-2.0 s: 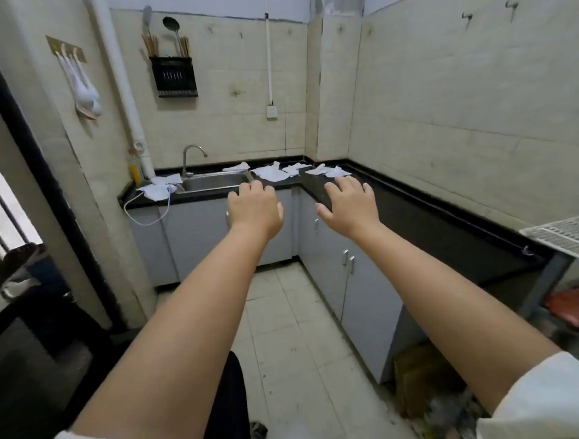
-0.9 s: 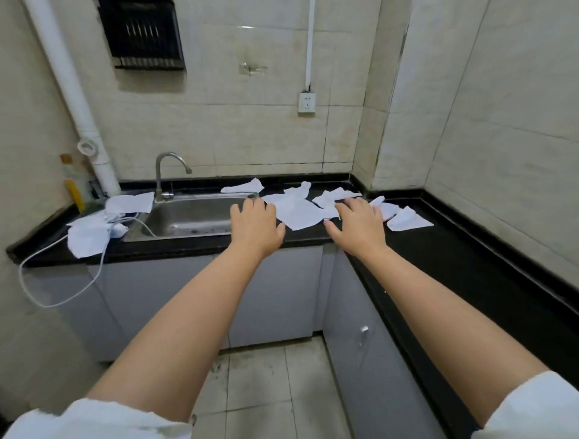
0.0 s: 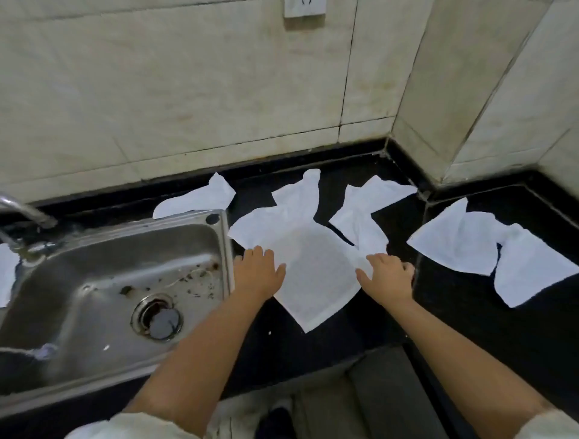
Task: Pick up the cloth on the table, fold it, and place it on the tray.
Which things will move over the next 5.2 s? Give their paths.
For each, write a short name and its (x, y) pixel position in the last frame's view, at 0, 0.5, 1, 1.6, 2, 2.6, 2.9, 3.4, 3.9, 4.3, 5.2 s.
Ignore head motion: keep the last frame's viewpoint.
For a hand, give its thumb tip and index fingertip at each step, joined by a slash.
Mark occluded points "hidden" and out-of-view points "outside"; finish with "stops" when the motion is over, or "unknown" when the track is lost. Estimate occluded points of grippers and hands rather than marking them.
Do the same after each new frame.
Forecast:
white square cloth: (314, 274) (316, 280) (359, 278) outside outside outside outside outside outside outside outside
left hand: (283, 261)/(266, 256) (312, 224)/(305, 220) (373, 225)/(375, 218) outside outside outside outside outside outside outside outside
right hand: (359, 267)/(368, 258) (367, 265)/(370, 265) (404, 283)/(404, 275) unknown

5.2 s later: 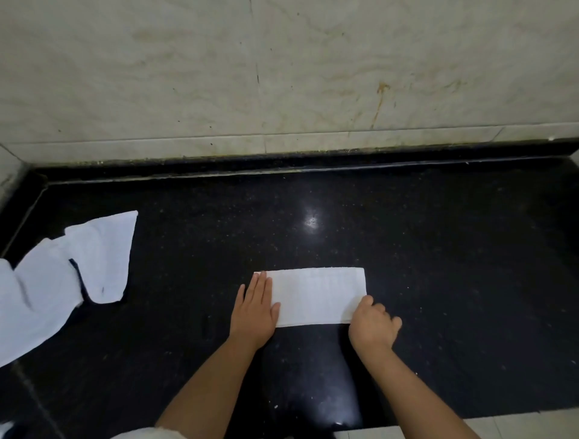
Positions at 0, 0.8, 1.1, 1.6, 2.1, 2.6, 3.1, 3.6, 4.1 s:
white square cloth: (314, 296) (281, 296) (274, 296) (273, 299) (318, 309) outside outside outside outside
left hand: (276, 302)/(266, 270) (203, 316)/(192, 293) (192, 337)/(184, 314) (251, 340)/(253, 335) (294, 330)/(295, 336) outside outside outside outside
right hand: (366, 319)/(367, 306) (270, 340)/(260, 325) (261, 322)/(254, 322) (312, 354)/(296, 330) (350, 315)/(341, 313) outside outside outside outside

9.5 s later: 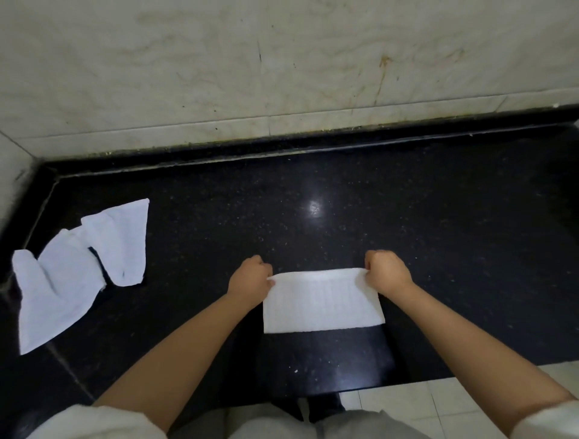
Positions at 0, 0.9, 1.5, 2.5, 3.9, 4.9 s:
white square cloth: (323, 300) (312, 281) (292, 283) (277, 286) outside outside
left hand: (274, 272)/(270, 271) (273, 284)/(262, 257) (265, 284)/(250, 260) (251, 328)/(252, 324) outside outside
right hand: (377, 268)/(368, 269) (364, 286)/(374, 288) (323, 273)/(326, 281) (314, 346)/(302, 330) outside outside

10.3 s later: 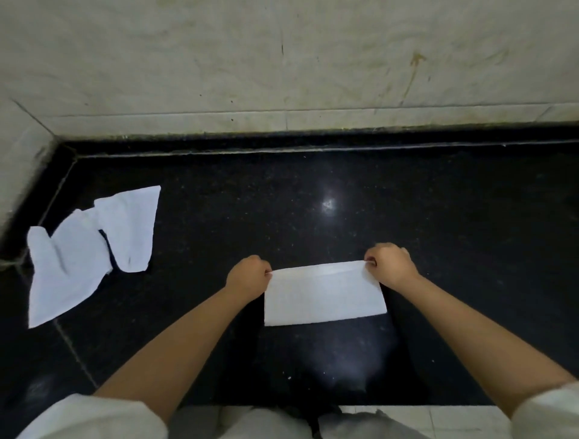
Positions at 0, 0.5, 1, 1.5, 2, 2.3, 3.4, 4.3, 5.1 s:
white square cloth: (324, 293) (324, 294) (318, 242) (316, 280) (313, 280) (297, 280) (284, 281) (295, 281) outside
left hand: (270, 268)/(269, 269) (264, 271)/(265, 269) (250, 267)/(258, 261) (272, 279)/(267, 261) (274, 284)/(263, 257) (269, 282)/(260, 255) (255, 275)/(252, 261) (278, 329)/(279, 317) outside
right hand: (373, 258)/(366, 258) (370, 262)/(362, 260) (384, 268)/(378, 270) (370, 286)/(379, 286) (365, 293)/(366, 300) (329, 271)/(333, 279) (309, 326)/(303, 316) (320, 294)/(312, 292) outside

